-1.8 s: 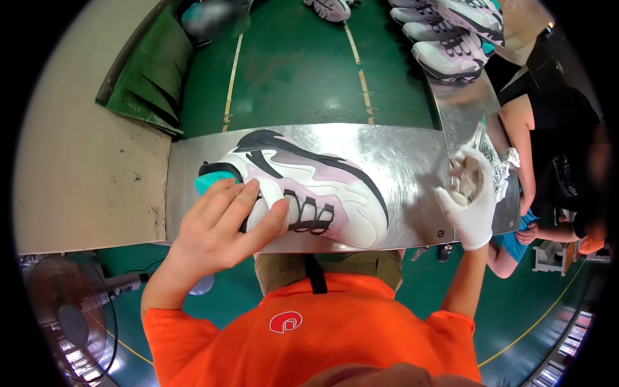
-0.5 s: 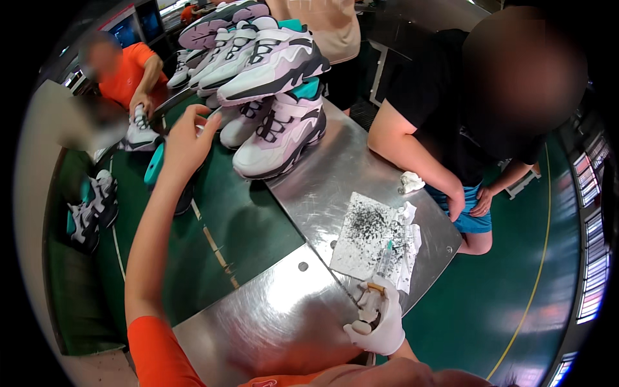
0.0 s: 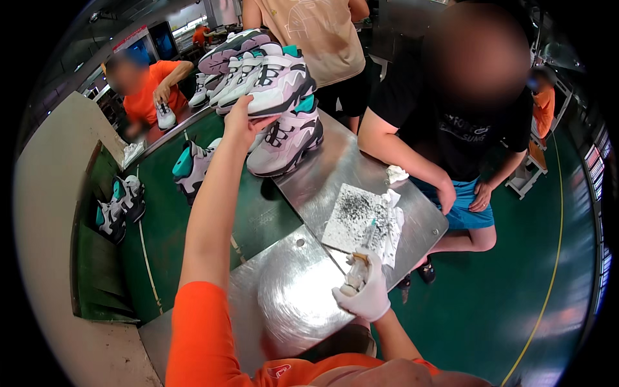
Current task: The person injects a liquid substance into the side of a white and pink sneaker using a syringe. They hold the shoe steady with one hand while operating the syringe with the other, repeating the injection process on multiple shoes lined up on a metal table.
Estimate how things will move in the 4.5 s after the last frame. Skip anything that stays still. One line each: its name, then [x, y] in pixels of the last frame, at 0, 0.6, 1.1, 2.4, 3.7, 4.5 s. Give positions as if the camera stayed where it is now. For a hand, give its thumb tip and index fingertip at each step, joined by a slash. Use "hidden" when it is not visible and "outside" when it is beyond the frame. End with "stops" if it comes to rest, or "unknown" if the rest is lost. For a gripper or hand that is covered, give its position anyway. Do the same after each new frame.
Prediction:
syringe with teal tip: [365, 250] [355, 269] [386, 267] [360, 266] [292, 297] [269, 306]
white and pink sneaker: [269, 87] [215, 320] [243, 311] [237, 342] [228, 339] [229, 336]
left hand: [249, 95]/[260, 100] [248, 364]/[241, 350] outside [226, 379]/[221, 378] [224, 369]/[217, 367] [227, 370]/[218, 368]
right hand: [334, 290]/[355, 254] [340, 313]/[351, 271] [365, 320]/[382, 270] [375, 305]/[363, 261] [369, 283]/[342, 292] [335, 294]/[285, 295]

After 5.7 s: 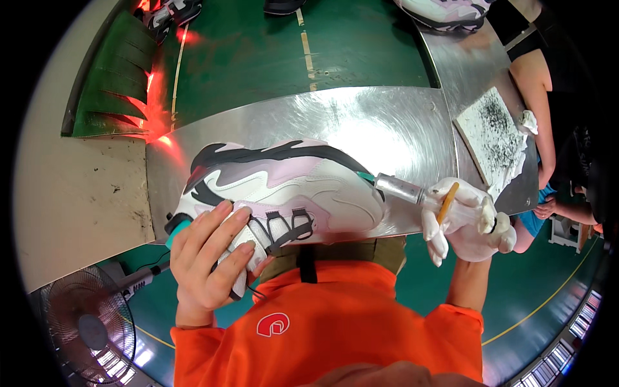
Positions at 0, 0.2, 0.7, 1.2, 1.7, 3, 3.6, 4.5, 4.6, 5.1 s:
syringe with teal tip: [401, 190] [408, 194] [409, 212] [415, 225] [400, 215] [373, 208] [232, 110] [250, 96] [253, 96] [274, 14]
white and pink sneaker: [280, 193] [283, 199] [287, 206] [287, 208] [289, 196] [276, 168] [240, 200] [240, 153] [244, 152] [263, 148]
left hand: [258, 252]/[247, 243] [274, 262]/[258, 257] [276, 267]/[264, 268] [280, 264]/[267, 267] [270, 248]/[252, 229] [366, 171]/[363, 153] [152, 141]/[188, 51] [162, 105]/[189, 76] [165, 105]/[192, 77] [172, 108]/[191, 94]
right hand: [509, 254]/[427, 186] [507, 258]/[428, 198] [477, 284]/[442, 237] [474, 308]/[458, 259] [409, 320]/[407, 232] [364, 304]/[369, 235] [452, 307]/[314, 95] [412, 224]/[285, 84] [412, 218]/[287, 88] [406, 97]/[316, 22]

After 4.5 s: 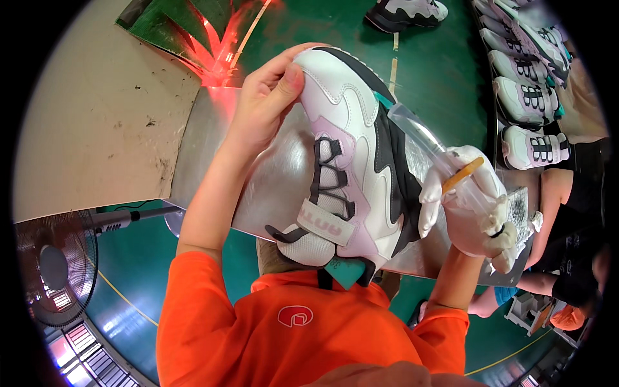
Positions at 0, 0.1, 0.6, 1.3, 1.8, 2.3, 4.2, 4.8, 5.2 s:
syringe with teal tip: [418, 134] [419, 135] [486, 97] [495, 234] [484, 204] [439, 147] [445, 158] [491, 163] [504, 226]
white and pink sneaker: [353, 164] [353, 166] [363, 185] [443, 273] [362, 267] [329, 229] [342, 246] [364, 267] [385, 264]
left hand: [300, 65]/[324, 49] [301, 67]/[322, 52] [287, 70]/[304, 65] [391, 155]/[428, 173] [281, 236]/[307, 235] [288, 239]/[320, 236] [288, 240]/[324, 232] [284, 235]/[320, 232] [301, 234]/[337, 231]
right hand: [500, 289]/[444, 142] [499, 286]/[442, 146] [526, 223]/[490, 114] [443, 279]/[488, 236] [431, 259]/[455, 218] [425, 227]/[403, 206] [422, 223]/[429, 200] [442, 215]/[457, 191] [464, 243]/[509, 216]

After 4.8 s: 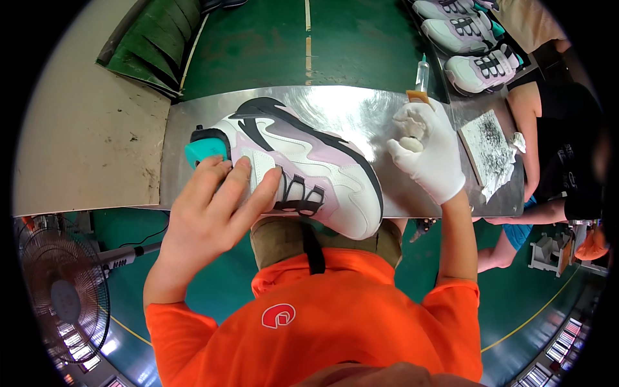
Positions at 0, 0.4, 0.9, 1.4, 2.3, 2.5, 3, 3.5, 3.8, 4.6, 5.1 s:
syringe with teal tip: [422, 79] [471, 139] [474, 166] [471, 165] [474, 178] [473, 166] [472, 163] [471, 163] [471, 165] [429, 179] [427, 182]
white and pink sneaker: [295, 166] [305, 157] [297, 156] [295, 146] outside stops
white and pink sneaker: [484, 71] [484, 71] [484, 71] [484, 71] [484, 71] [484, 71] [483, 72] [339, 132] [321, 164] [315, 171] [319, 174]
left hand: [245, 189]/[270, 171] [258, 183]/[283, 165] [259, 207]/[281, 190] [261, 184]/[281, 173] [413, 24]/[406, 8] [446, 46]/[440, 30] [486, 52]/[499, 55] [291, 152]/[311, 133] [281, 201]/[297, 197] [284, 216]/[285, 223] [279, 218]/[281, 224]
right hand: [397, 144]/[402, 117] [437, 169]/[473, 130] [447, 184]/[476, 163] [437, 179]/[474, 161] [427, 200]/[469, 183] [426, 184]/[470, 170] [432, 173]/[471, 160] [445, 185]/[476, 155] [459, 203]/[469, 168] [539, 238]/[461, 179] [529, 241]/[454, 185]

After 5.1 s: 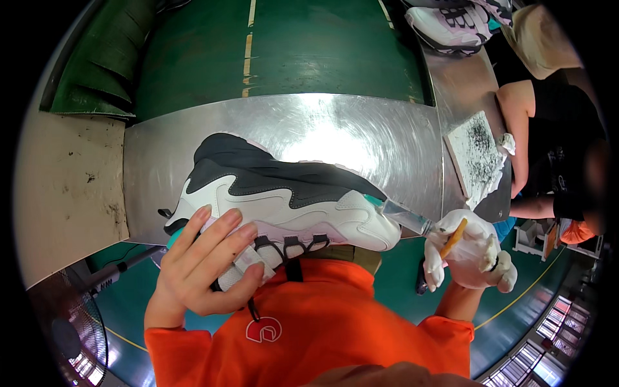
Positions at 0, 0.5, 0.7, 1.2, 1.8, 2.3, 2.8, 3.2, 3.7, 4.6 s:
syringe with teal tip: [408, 219] [420, 224] [424, 224] [418, 231] [423, 244] [395, 207] [379, 204] [379, 201] [472, 203] [275, 65]
white and pink sneaker: [285, 201] [290, 213] [293, 215] [294, 215] [304, 216] [322, 177] [329, 159] [297, 157] [325, 173] [247, 138]
left hand: [245, 263]/[247, 271] [250, 270]/[263, 272] [254, 276]/[271, 278] [254, 273]/[269, 274] [262, 273]/[278, 267] [254, 223]/[271, 170] [258, 228]/[275, 126] [375, 139]/[364, 128] [455, 146]/[431, 91] [160, 67]/[188, 55]
right hand: [513, 294]/[439, 220] [505, 296]/[444, 229] [501, 289]/[446, 228] [477, 308]/[433, 239] [445, 335]/[425, 259] [384, 307]/[391, 239] [362, 298]/[381, 232] [363, 297]/[376, 225] [457, 334]/[472, 232] [422, 160]/[323, 74]

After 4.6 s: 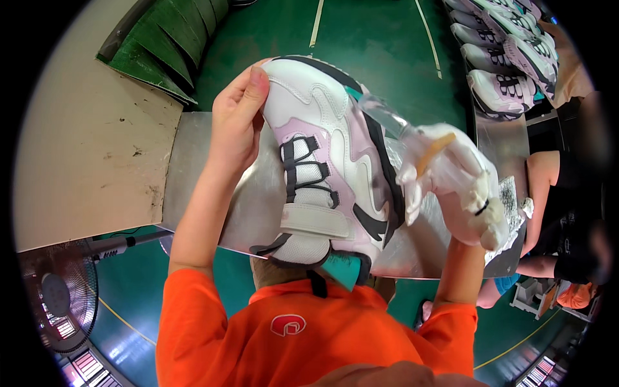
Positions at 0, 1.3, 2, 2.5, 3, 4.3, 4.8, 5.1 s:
syringe with teal tip: [387, 118] [495, 203] [486, 234] [482, 220] [479, 224] [485, 243] [441, 233] [433, 231]
white and pink sneaker: [324, 164] [368, 79] [408, 11] [408, 11] [408, 11] [408, 11] hidden hidden
white and pink sneaker: [532, 60] [532, 60] [532, 60] [483, 70] [359, 197] [336, 215] [335, 213] [332, 212]
left hand: [258, 68]/[282, 64] outside [478, 11]/[467, 38] [431, 75]/[427, 70] [374, 302]/[382, 278] [301, 259]/[306, 258] [313, 260]/[313, 256] [307, 255]/[318, 259]
right hand: [489, 235]/[410, 130] [455, 243]/[487, 208] [438, 243]/[478, 238] [445, 224]/[481, 217] [455, 242]/[476, 222] [467, 274]/[484, 244] [528, 307]/[466, 239] [526, 296]/[452, 230]

